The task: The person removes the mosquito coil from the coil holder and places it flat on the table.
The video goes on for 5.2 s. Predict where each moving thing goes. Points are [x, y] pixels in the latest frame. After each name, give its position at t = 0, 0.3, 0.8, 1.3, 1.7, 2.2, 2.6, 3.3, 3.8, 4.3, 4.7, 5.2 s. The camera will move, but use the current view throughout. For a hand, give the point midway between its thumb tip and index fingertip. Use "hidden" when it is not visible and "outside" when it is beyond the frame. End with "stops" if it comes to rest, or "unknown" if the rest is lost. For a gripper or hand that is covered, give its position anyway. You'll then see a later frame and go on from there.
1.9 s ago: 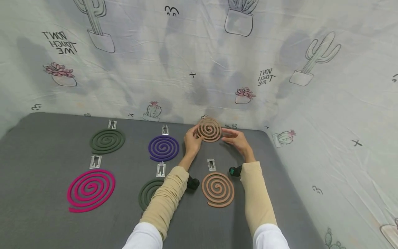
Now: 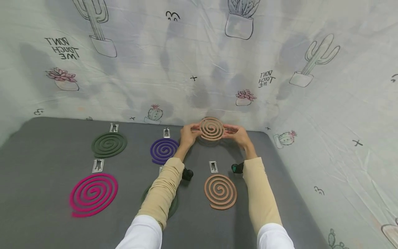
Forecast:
tan spiral mosquito coil: [211, 129] [212, 129] [213, 133] [213, 134] [213, 136] [213, 138] [213, 140] [213, 143] [212, 145] stops
left hand: [199, 128] [199, 129] [200, 132] [202, 132] [202, 134] [202, 137] [202, 139] [202, 141] [202, 144] stops
right hand: [221, 132] [222, 132] [223, 135] [222, 137] [222, 139] [221, 141] [222, 143] [221, 145] [221, 148] stops

